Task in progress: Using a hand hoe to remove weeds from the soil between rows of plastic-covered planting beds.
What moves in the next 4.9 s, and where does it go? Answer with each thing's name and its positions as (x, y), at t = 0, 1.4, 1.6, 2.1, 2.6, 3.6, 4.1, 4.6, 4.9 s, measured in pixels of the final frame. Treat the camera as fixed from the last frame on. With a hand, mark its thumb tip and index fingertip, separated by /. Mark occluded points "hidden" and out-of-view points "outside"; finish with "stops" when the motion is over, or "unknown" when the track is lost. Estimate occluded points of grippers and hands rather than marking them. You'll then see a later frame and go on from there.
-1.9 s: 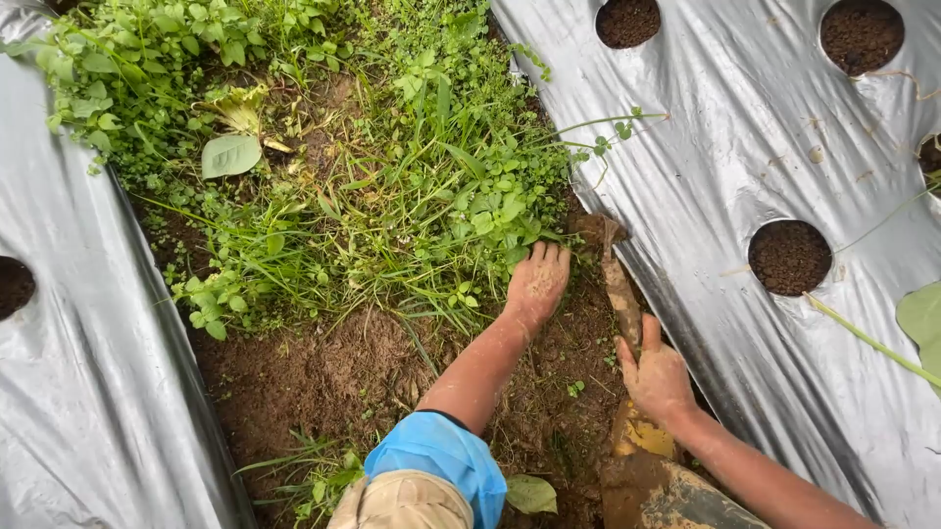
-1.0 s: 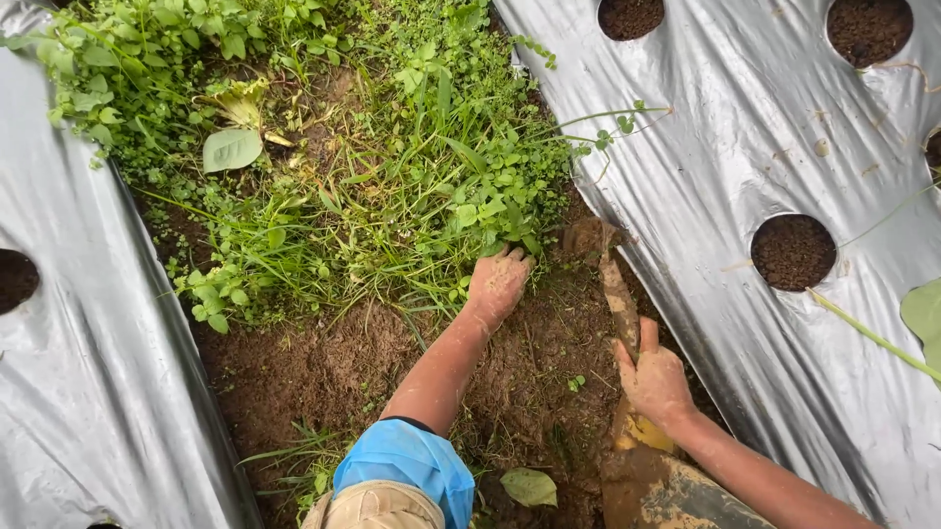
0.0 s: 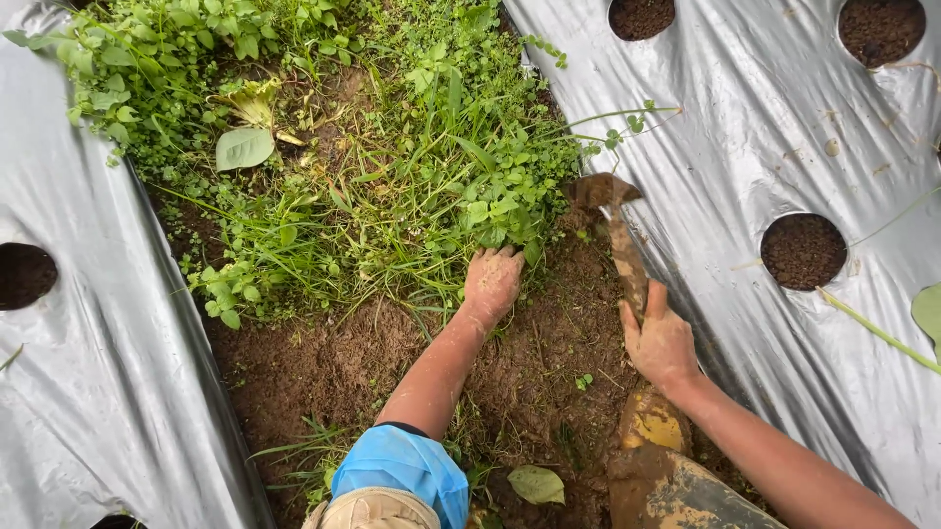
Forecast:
hand hoe with wooden handle: (623, 247) (608, 240) (604, 262) (598, 277) (608, 246) (605, 260) (606, 251) (601, 241) (611, 281)
left hand: (511, 270)/(520, 262) (511, 280)/(517, 271) (516, 282)/(519, 275) (540, 298)/(580, 261) (534, 273)/(540, 253) (522, 276)/(528, 267) stops
right hand: (625, 306)/(641, 293) (607, 290)/(620, 284) (601, 314)/(614, 310) (590, 325)/(600, 325) (594, 301)/(615, 294) (597, 313)/(616, 312) (596, 303)/(616, 298) (589, 292)/(610, 289) (601, 335)/(619, 332)

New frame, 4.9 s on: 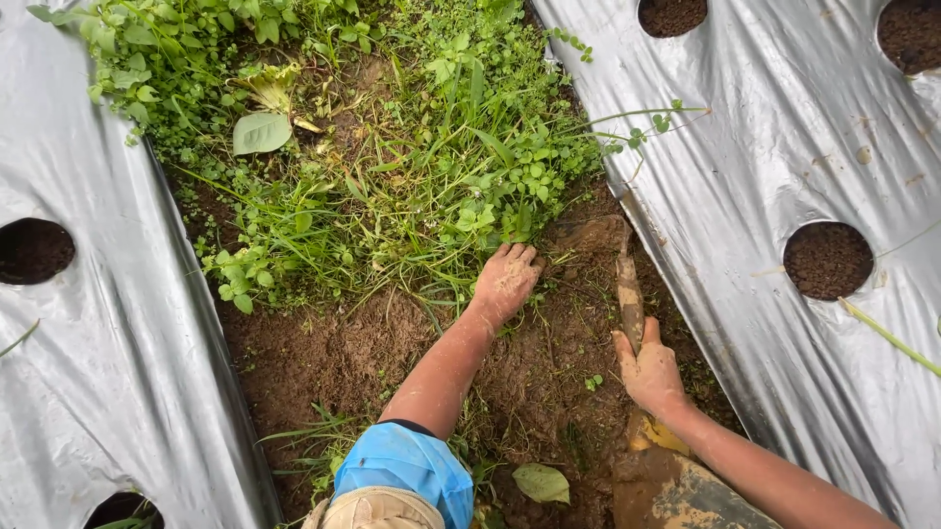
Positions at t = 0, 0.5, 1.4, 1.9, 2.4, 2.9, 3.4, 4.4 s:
hand hoe with wooden handle: (626, 282) (613, 303) (605, 317) (617, 297) (623, 280) (602, 313) (598, 295) (616, 248)
left hand: (530, 274)/(537, 269) (519, 274)/(530, 267) (536, 307)/(569, 285) (519, 294)/(524, 293) (514, 294)/(516, 294) (503, 294)/(499, 296) (498, 291)/(494, 293) (530, 291)/(527, 274)
right hand: (614, 336)/(632, 334) (607, 356)/(612, 357) (596, 367)/(605, 364) (604, 348)/(618, 354) (608, 331)/(616, 339) (594, 359)/(599, 363) (591, 341)/(601, 345) (607, 297)/(617, 298)

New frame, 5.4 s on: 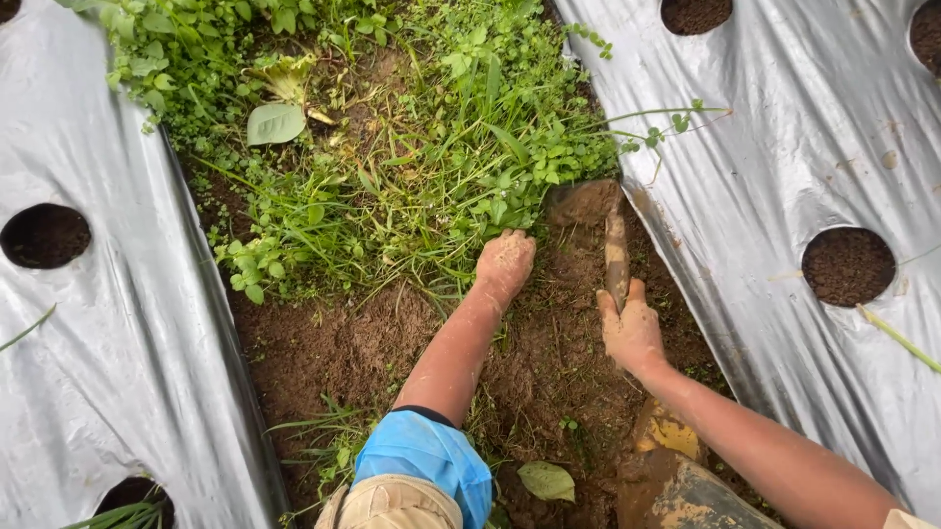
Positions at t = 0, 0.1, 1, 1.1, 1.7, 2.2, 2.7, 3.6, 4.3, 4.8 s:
hand hoe with wooden handle: (615, 247) (624, 240) (610, 253) (600, 271) (596, 260) (600, 241) (584, 245) (579, 269) (561, 268) (574, 248)
left hand: (527, 252)/(526, 252) (525, 253)/(524, 254) (516, 260)/(519, 262) (513, 261)/(515, 261) (498, 266)/(503, 268) (499, 267)/(505, 269) (498, 270)/(502, 272) (500, 272)/(502, 270) (507, 266)/(510, 231) (502, 272)/(504, 256)
right hand: (605, 294)/(615, 298) (604, 289)/(621, 293) (597, 299)/(607, 304) (591, 317)/(598, 322) (589, 303)/(600, 306) (588, 282)/(597, 287) (573, 288)/(584, 293) (571, 309)/(576, 314) (557, 314)/(562, 312) (565, 297)/(579, 292)

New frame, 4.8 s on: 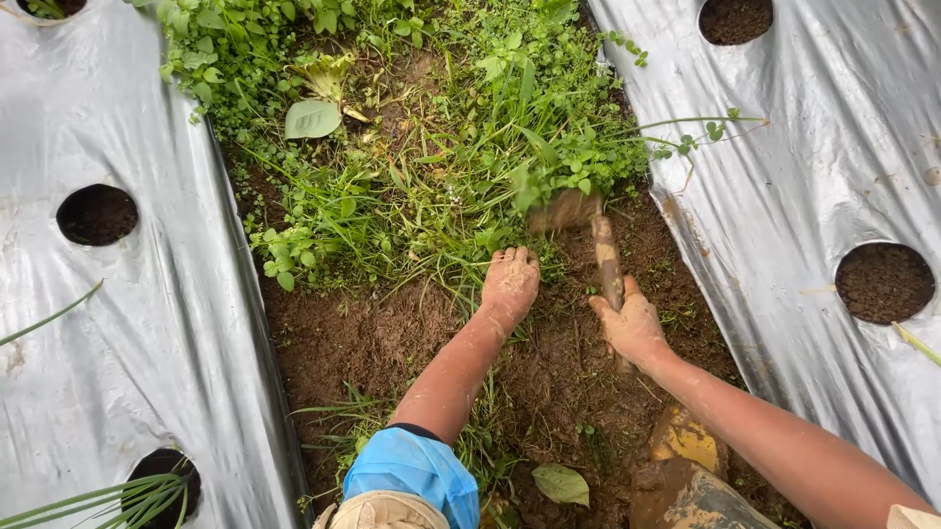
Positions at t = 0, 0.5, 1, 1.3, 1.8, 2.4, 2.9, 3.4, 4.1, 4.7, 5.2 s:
hand hoe with wooden handle: (604, 254) (609, 246) (593, 262) (591, 286) (624, 254) (596, 283) (595, 282) (596, 288) (623, 265) (623, 296) (629, 333)
left hand: (529, 274)/(531, 259) (529, 276)/(530, 263) (529, 277)/(530, 266) (528, 281)/(531, 271) (529, 289)/(531, 280) (529, 290)/(530, 280) (523, 298)/(538, 261) (526, 293)/(536, 265) (533, 302)/(535, 299) (528, 317)/(529, 317) (502, 335)/(521, 310)
right hand: (594, 302)/(607, 298) (598, 300)/(608, 296) (593, 313)/(599, 303) (591, 344)/(594, 332) (606, 311)/(616, 299) (602, 341)/(608, 326) (598, 337)/(605, 327) (595, 344)/(608, 331) (611, 322)/(620, 317) (621, 356)/(630, 347) (612, 389)/(622, 384)

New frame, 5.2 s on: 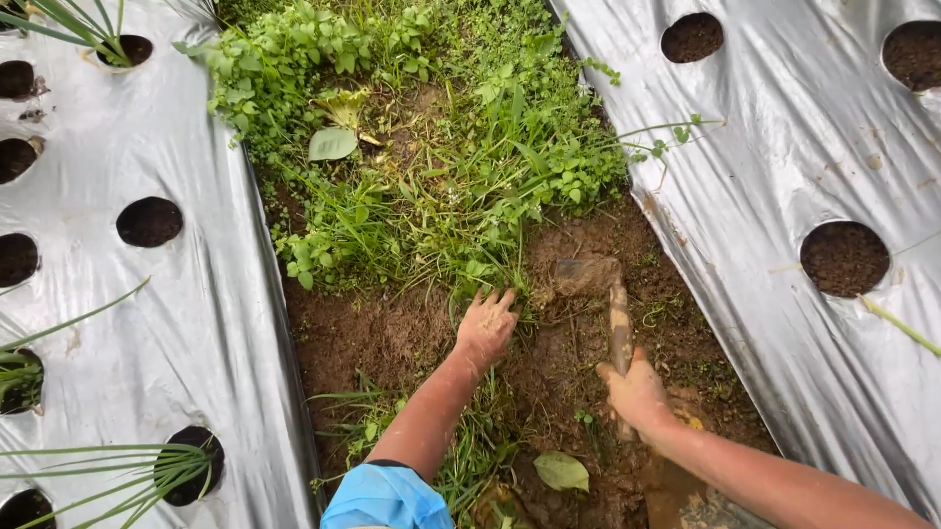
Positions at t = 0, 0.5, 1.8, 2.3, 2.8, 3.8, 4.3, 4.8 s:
hand hoe with wooden handle: (617, 319) (605, 342) (578, 264) (567, 272) (555, 294) (588, 244) (572, 268) (562, 294)
left hand: (502, 330)/(520, 308) (492, 327)/(501, 318) (506, 335)/(502, 334) (505, 335)/(504, 332) (510, 319)/(519, 287) (510, 309)/(508, 293) (508, 310)/(510, 295) (507, 313)/(509, 302)
right hand: (604, 371)/(614, 368) (601, 400)/(610, 387) (576, 317)/(587, 309) (574, 327)/(588, 313) (566, 347)/(579, 327) (575, 295)/(603, 282) (575, 321)/(584, 314) (578, 344)/(583, 337)

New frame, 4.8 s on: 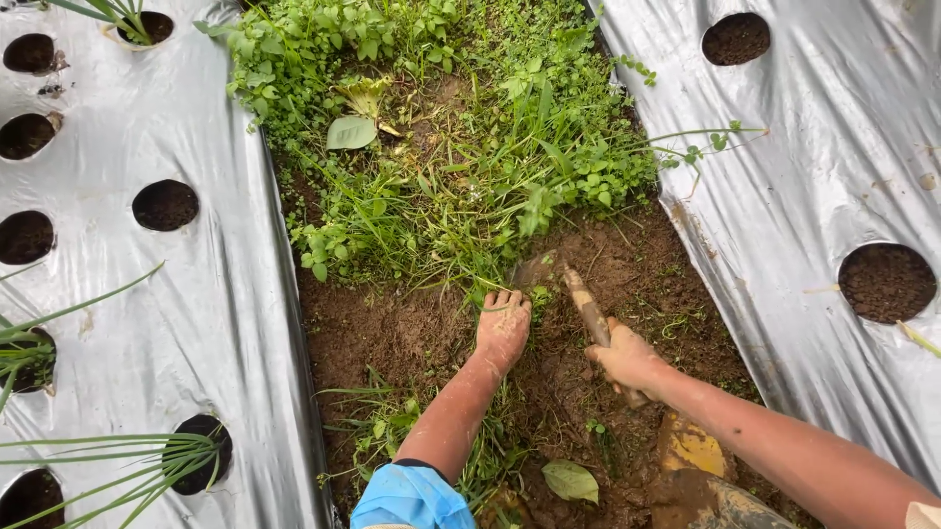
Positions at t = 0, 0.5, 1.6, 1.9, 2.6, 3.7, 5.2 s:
hand hoe with wooden handle: (582, 301) (582, 314) (621, 296) (574, 378) (590, 282) (572, 297) (547, 274)
left hand: (523, 317)/(526, 305) (520, 325)/(524, 310) (508, 352)/(516, 344) (476, 364)/(497, 348) (483, 362)/(480, 357) (481, 302)/(477, 299) (480, 326)/(481, 325)
right hand: (597, 354)/(603, 348) (594, 370)/(596, 359) (603, 350)/(615, 341) (573, 439)/(578, 417) (572, 332)/(579, 327) (572, 351)/(581, 339) (547, 328)/(553, 321)

